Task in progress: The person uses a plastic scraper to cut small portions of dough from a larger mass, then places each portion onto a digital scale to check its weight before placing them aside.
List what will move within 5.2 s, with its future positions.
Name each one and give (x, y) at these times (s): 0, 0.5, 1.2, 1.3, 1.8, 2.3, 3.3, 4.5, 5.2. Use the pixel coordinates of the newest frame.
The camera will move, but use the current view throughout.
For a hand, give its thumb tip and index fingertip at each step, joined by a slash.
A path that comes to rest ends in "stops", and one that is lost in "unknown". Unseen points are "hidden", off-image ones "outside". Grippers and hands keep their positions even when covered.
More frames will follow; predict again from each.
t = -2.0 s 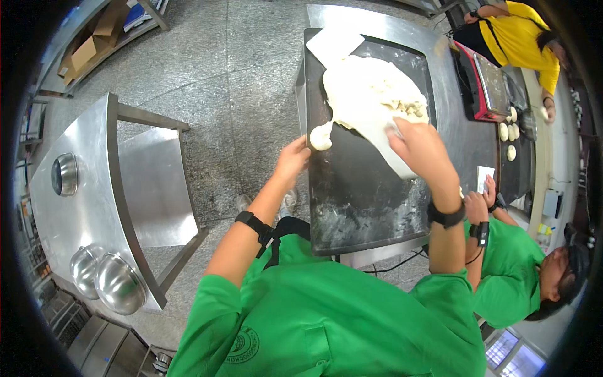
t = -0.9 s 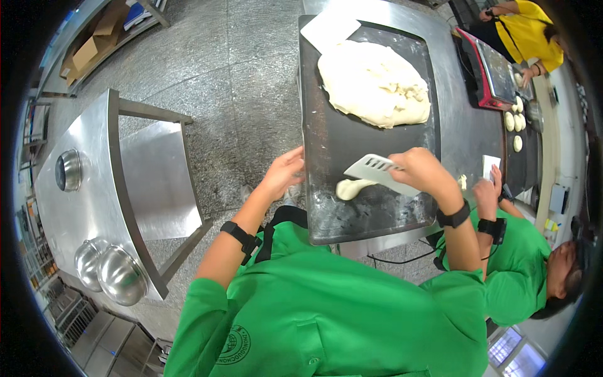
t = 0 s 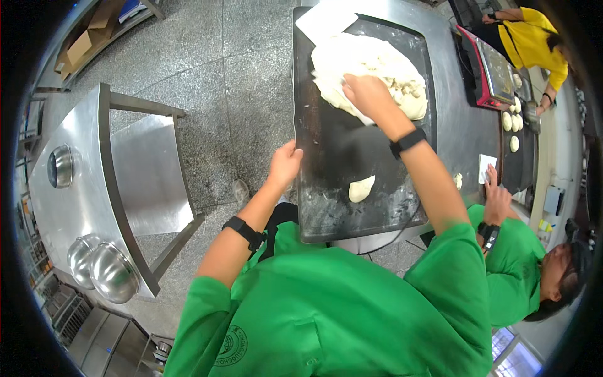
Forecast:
white slotted plastic scraper: (353, 97) (373, 126) (340, 91) (328, 97) (368, 75) (330, 65) (327, 75) (364, 162) (377, 200)
small dough piece: hidden (333, 102) (328, 111) (326, 111) (339, 188) stops
small dough piece: hidden hidden hidden hidden hidden hidden (317, 74) (351, 163) (362, 185)
left hand: (298, 153)/(302, 150) (301, 152)/(305, 146) (303, 151)/(307, 143) (304, 151)/(309, 144) (305, 152)/(311, 143) (306, 158)/(304, 138) (307, 156)/(304, 135) (304, 151)/(304, 131) (304, 148)/(300, 130)
right hand: (344, 86)/(351, 85) (373, 107)/(379, 109) (355, 94)/(363, 95) (342, 104)/(350, 108) (369, 68)/(375, 73) (337, 45)/(337, 50) (331, 56)/(334, 62) (385, 163)/(389, 163) (401, 213)/(400, 211)

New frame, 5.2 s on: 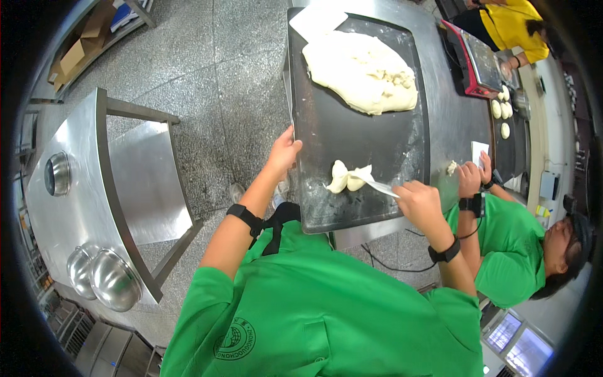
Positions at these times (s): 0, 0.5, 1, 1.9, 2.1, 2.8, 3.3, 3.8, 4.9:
white slotted plastic scraper: (377, 185) (397, 150) (328, 64) (330, 74) (320, 61) (325, 113) (367, 154) (381, 184) (349, 154)
dough portion: (357, 183) (357, 183) (357, 183) (357, 183) (357, 183) (357, 183) (357, 183) (342, 168) (329, 168)
small dough piece: hidden hidden hidden (312, 66) (305, 63) (315, 135) (331, 159) (329, 158) hidden
left hand: (301, 142)/(296, 125) (301, 142)/(293, 125) (305, 147)/(297, 129) (302, 148)/(298, 126) (304, 148)/(299, 127) (302, 145)/(296, 126) (298, 143)/(293, 121) (300, 151)/(303, 138) (296, 164)/(304, 156)
right hand: (401, 196)/(400, 193) (410, 156)/(414, 155) (327, 45)/(330, 50) (328, 54)/(335, 58) (321, 39)/(329, 47) (346, 117)/(352, 118) (389, 157)/(388, 157) (391, 176)/(392, 180) (358, 176)/(359, 177)

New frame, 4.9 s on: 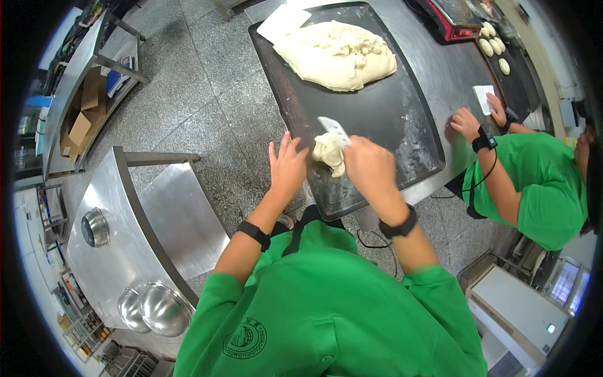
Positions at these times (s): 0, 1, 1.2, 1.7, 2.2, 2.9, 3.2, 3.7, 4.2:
white slotted plastic scraper: (336, 132) (301, 56) (302, 65) (295, 54) (332, 90) (350, 134) (366, 120) (380, 169) (347, 183)
small dough piece: hidden (281, 52) (281, 59) (274, 54) (304, 102) (333, 134) hidden hidden hidden
left hand: (301, 159)/(307, 150) (300, 124)/(286, 110) (299, 125)/(285, 112) (301, 123)/(287, 109) (300, 123)/(289, 111) (297, 144)/(288, 131) (309, 146)/(309, 127) (311, 151)/(321, 136) (317, 147)/(331, 137)
right hand: (352, 150)/(353, 150) (295, 34)/(300, 36) (298, 45)/(304, 47) (291, 38)/(299, 39) (342, 83)/(350, 82) (376, 128)/(376, 129) (381, 129)/(384, 130) (393, 161)/(391, 161) (363, 174)/(359, 174)

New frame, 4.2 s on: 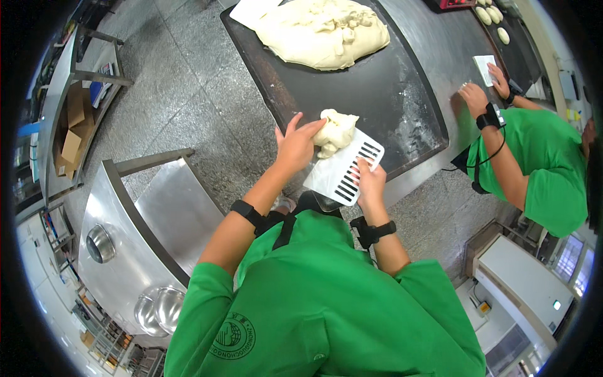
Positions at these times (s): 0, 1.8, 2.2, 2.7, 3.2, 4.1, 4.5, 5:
white slotted plastic scraper: (345, 170) (279, 20) outside outside outside outside outside outside
dough portion: (334, 133) (344, 0) outside outside outside outside outside outside
left hand: (309, 135)/(324, 122) outside outside outside unknown
right hand: (361, 159)/(358, 159) (309, 19)/(312, 18) outside outside outside outside outside outside

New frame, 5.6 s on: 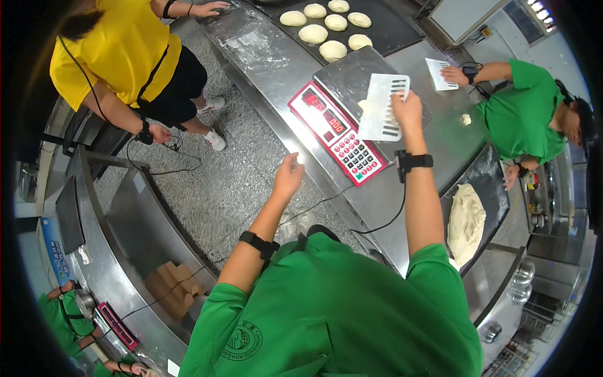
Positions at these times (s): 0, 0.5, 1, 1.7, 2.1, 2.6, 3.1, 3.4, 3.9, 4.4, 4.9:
white slotted plastic scraper: (383, 107) (455, 118) (446, 143) (460, 148) (508, 207) (494, 320) (464, 221) (461, 203) (459, 189) (453, 200) (453, 227)
small dough piece: hidden hidden hidden hidden hidden hidden hidden hidden hidden (448, 193) (438, 219)
left hand: (302, 166)/(296, 154) (306, 172)/(302, 163) (306, 172)/(302, 164) (317, 160)/(310, 153) (298, 162)/(296, 154) (378, 224)/(381, 228) (378, 224)/(377, 226) (407, 214)/(405, 205) (419, 209)/(421, 205) (419, 207)/(421, 202) (410, 202)/(410, 198)
right hand: (393, 94)/(398, 94) (476, 118)/(472, 115) (466, 143)/(463, 141) (472, 155)/(471, 153) (515, 220)/(513, 211) (488, 333)/(491, 332) (473, 219)/(473, 218) (468, 200)/(470, 199) (466, 184)/(465, 184) (464, 195)/(461, 197) (462, 221)/(459, 224)

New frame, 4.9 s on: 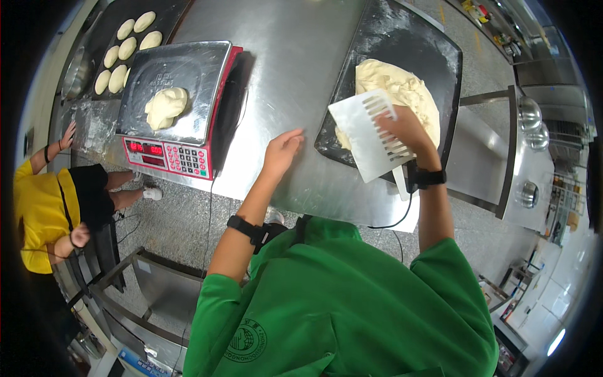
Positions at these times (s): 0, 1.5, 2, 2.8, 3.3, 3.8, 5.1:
white slotted plastic scraper: (371, 134) (140, 112) (144, 104) (199, 18) (239, 19) (258, 28) (191, 82)
small dough piece: (342, 138) (142, 115) hidden hidden hidden hidden hidden
left hand: (297, 139)/(300, 132) (210, 212)/(212, 203) (212, 214)/(214, 205) (204, 216)/(205, 207) (206, 216)/(206, 208) (207, 217)/(207, 209) (153, 109)/(151, 95)
right hand: (380, 118)/(379, 123) (152, 104)/(154, 100) (166, 97)/(158, 93) (207, 22)/(223, 8) (251, 25)/(267, 8) (274, 31)/(285, 17) (189, 58)/(191, 63)

